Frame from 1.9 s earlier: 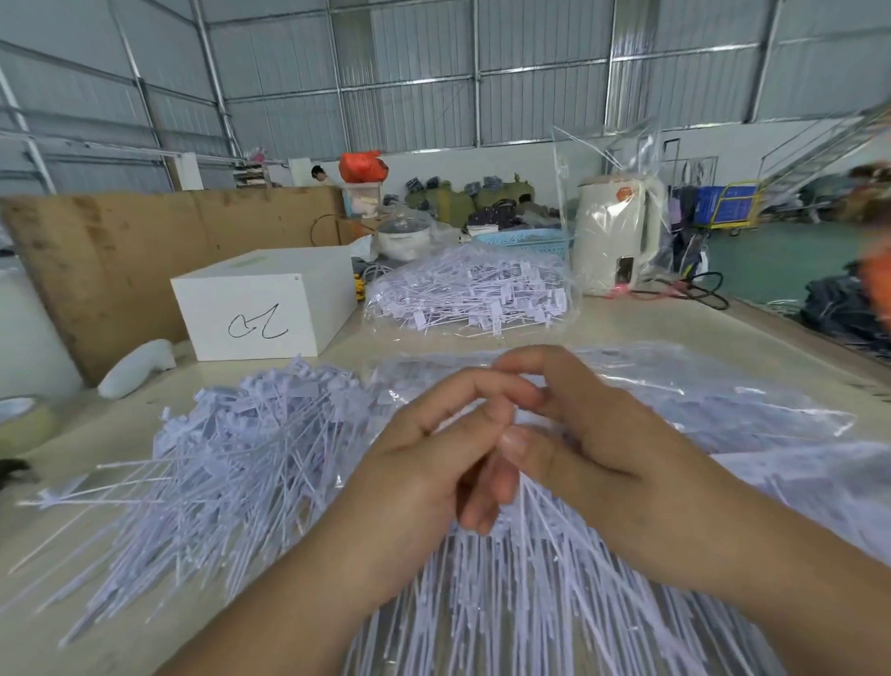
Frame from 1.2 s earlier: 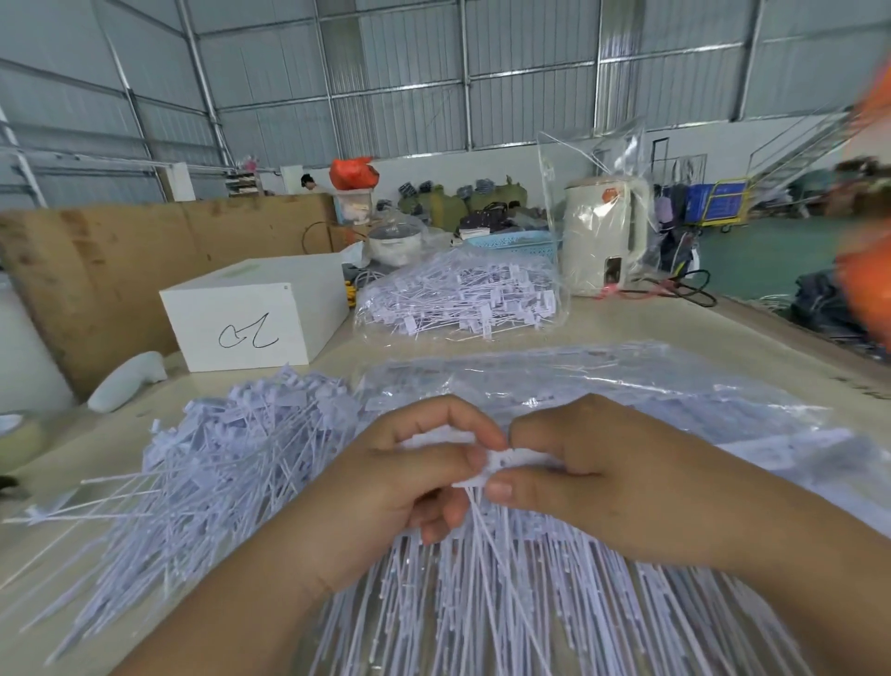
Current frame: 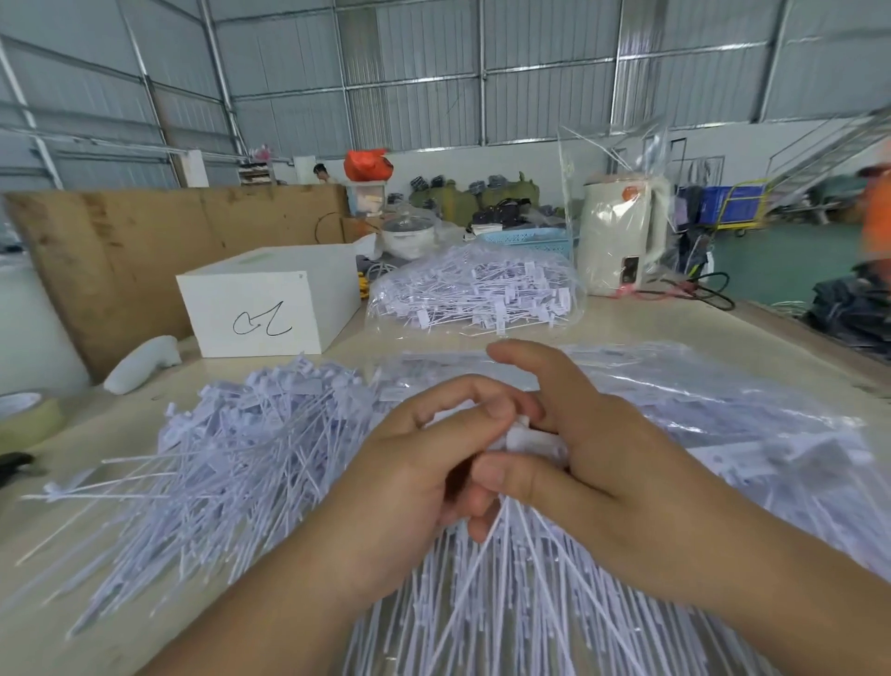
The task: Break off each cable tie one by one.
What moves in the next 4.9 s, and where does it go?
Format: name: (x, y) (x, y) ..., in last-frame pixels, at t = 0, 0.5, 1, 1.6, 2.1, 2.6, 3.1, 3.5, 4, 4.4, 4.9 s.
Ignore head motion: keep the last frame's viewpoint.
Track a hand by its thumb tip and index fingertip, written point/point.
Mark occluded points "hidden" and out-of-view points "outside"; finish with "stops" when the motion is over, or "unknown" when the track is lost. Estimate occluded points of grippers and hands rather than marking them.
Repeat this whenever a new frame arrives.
row of white cable ties: (512, 467) (521, 457) (517, 445) (476, 437) (475, 424) (421, 418) (466, 439) (480, 446) (483, 421) (454, 411) (429, 392)
left hand: (512, 408)/(540, 424) (495, 390)/(494, 412) (573, 448)/(595, 453) (515, 404)/(524, 444) (523, 403)/(508, 448) (448, 377)/(454, 387) (547, 451)/(526, 496) (544, 442)/(530, 503) (488, 368)/(470, 405) (502, 399)/(466, 402) (399, 343)/(369, 359)
right hand: (490, 464)/(481, 343) (472, 458)/(444, 384) (497, 436)/(495, 426) (487, 446)/(483, 351) (506, 427)/(536, 461) (591, 313)/(615, 377) (479, 389)/(504, 360) (495, 480)/(535, 477) (513, 432)/(596, 445) (484, 434)/(554, 437) (515, 410)/(536, 401)

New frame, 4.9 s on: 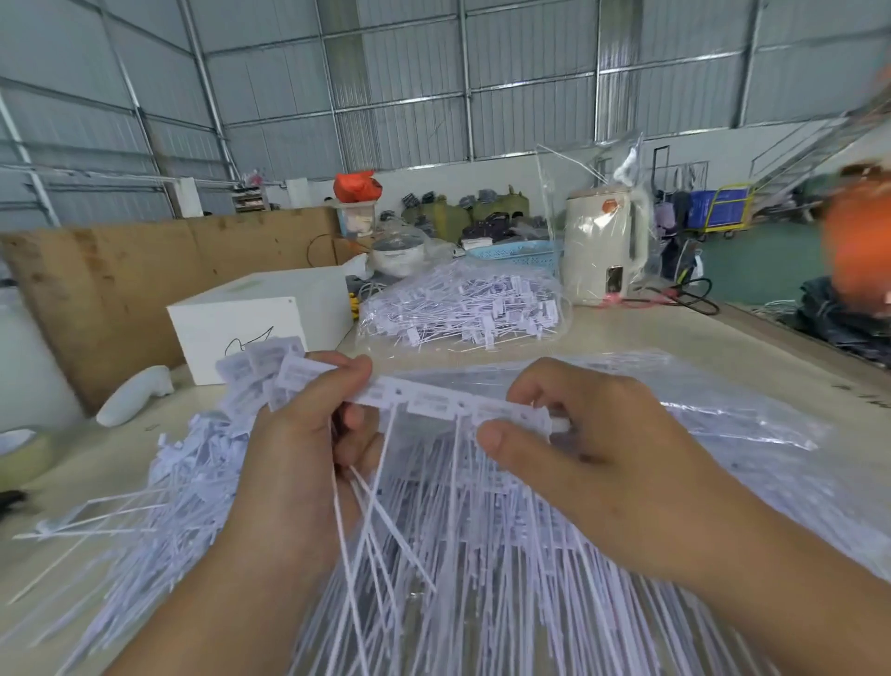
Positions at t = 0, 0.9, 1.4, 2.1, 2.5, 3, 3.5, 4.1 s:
row of white cable ties: (404, 418) (392, 416) (408, 433) (436, 429) (444, 424) (447, 416) (434, 423) (421, 429)
left hand: (375, 371)/(346, 387) (320, 347)/(299, 366) (412, 394)/(389, 395) (385, 399)/(403, 385) (398, 402)/(410, 380) (402, 406)/(408, 393) (411, 398)/(416, 385) (450, 409)/(445, 410)
right hand: (481, 434)/(507, 422) (490, 439)/(537, 438) (511, 428)/(516, 406) (512, 424)/(521, 363) (508, 433)/(523, 368) (529, 403)/(524, 367) (515, 437)/(504, 368) (516, 426)/(498, 413)

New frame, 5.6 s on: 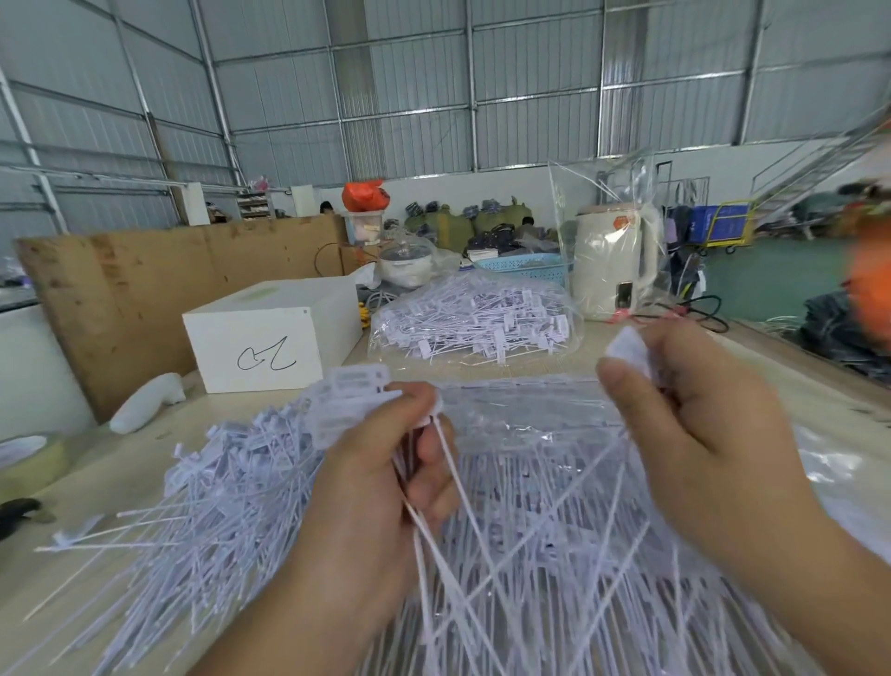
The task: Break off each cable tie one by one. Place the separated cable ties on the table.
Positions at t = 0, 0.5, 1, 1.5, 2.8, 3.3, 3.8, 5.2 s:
row of white cable ties: (411, 439) (435, 449) (455, 457) (429, 446) (406, 460) (459, 475) (332, 421) (323, 398)

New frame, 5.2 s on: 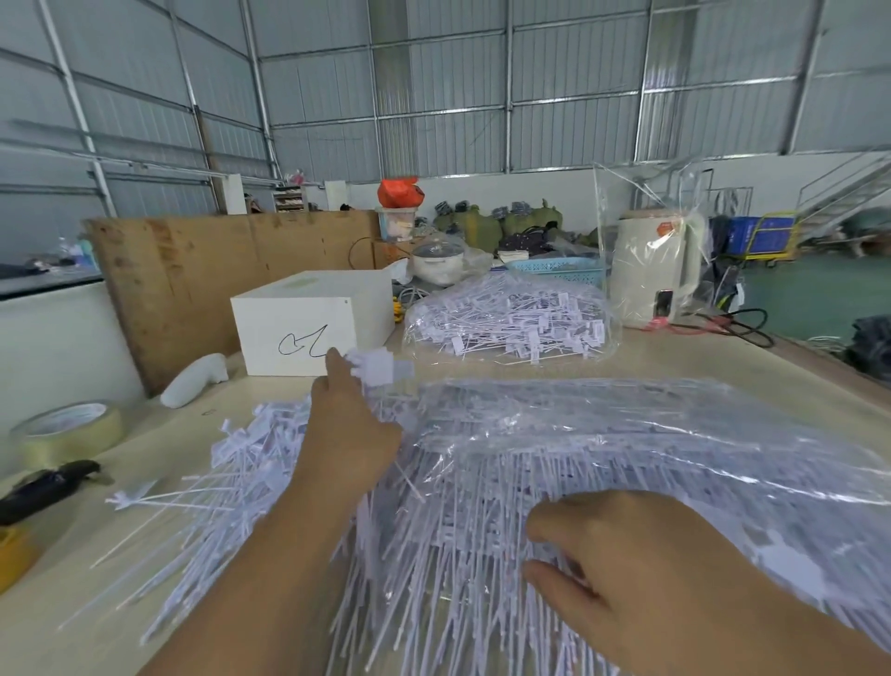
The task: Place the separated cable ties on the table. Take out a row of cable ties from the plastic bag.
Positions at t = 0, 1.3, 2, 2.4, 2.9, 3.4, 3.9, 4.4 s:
row of white cable ties: (373, 383) (373, 428) hidden hidden hidden hidden hidden hidden
row of white cable ties: hidden hidden hidden hidden (576, 508) (602, 522) (623, 465) (648, 451)
left hand: (394, 423)/(337, 347) (512, 475)/(543, 463) (531, 489)/(547, 443) (512, 486)/(532, 443) (513, 451)/(510, 438) (477, 472)/(511, 472) (486, 404)/(517, 439) (517, 470)/(541, 470)
right hand: (503, 558)/(508, 518) (606, 530)/(595, 521) (648, 505)/(633, 490) (594, 502)/(595, 508) (551, 501)/(594, 515) (593, 515)/(623, 535) (593, 461)/(628, 459) (648, 475)/(679, 451)

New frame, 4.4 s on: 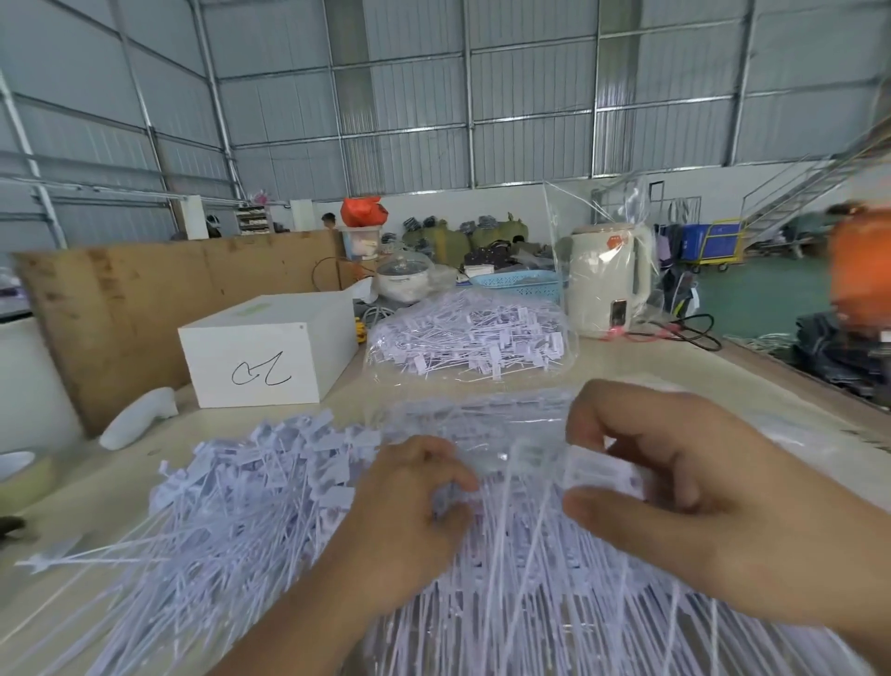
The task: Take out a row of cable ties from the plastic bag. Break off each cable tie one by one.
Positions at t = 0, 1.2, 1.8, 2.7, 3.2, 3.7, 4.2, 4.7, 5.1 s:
row of white cable ties: (571, 481) (489, 461) (492, 480) (527, 499) (555, 462) (526, 519) (507, 511) (507, 515) (499, 498)
left hand: (468, 497)/(489, 496) (440, 430)/(456, 442) (461, 449)/(460, 473) (522, 475)/(518, 497) (451, 423)/(485, 454) (540, 505)/(545, 500) (529, 509)/(532, 484) (513, 485)/(534, 475) (524, 468)/(530, 451)
right hand: (569, 506)/(601, 478) (488, 481)/(528, 478) (496, 477)/(539, 492) (504, 514)/(510, 495) (558, 438)/(597, 481) (503, 527)/(488, 439) (513, 534)/(527, 567) (506, 529)/(527, 546) (507, 502)/(493, 528)

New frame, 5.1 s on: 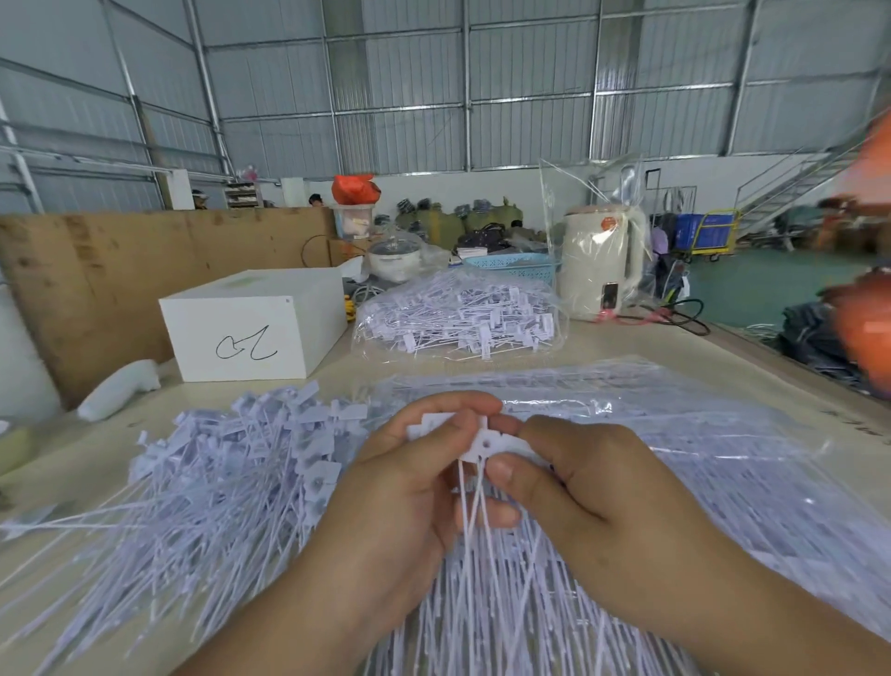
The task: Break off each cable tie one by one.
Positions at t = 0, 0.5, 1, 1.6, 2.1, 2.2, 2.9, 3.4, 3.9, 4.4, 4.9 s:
row of white cable ties: (480, 460) (490, 474) (475, 471) (470, 485) (467, 467) (468, 462) (481, 468) (469, 458) (478, 463) (492, 478) (485, 472)
left hand: (507, 431)/(514, 415) (507, 437)/(522, 439) (489, 459)/(491, 438) (523, 485)/(518, 467) (495, 424)/(500, 429) (494, 422)/(500, 428) (534, 428)/(528, 447) (515, 457)/(494, 429) (518, 449)/(504, 439) (522, 442)/(529, 435) (524, 460)/(518, 446)
right hand: (489, 464)/(473, 489) (490, 487)/(477, 411) (493, 500)/(529, 521) (480, 503)/(481, 541) (485, 446)/(494, 499) (481, 461)/(479, 495) (487, 454)/(498, 448) (494, 478)/(494, 500) (484, 466)/(496, 497) (479, 483)/(504, 463) (479, 497)/(488, 461)

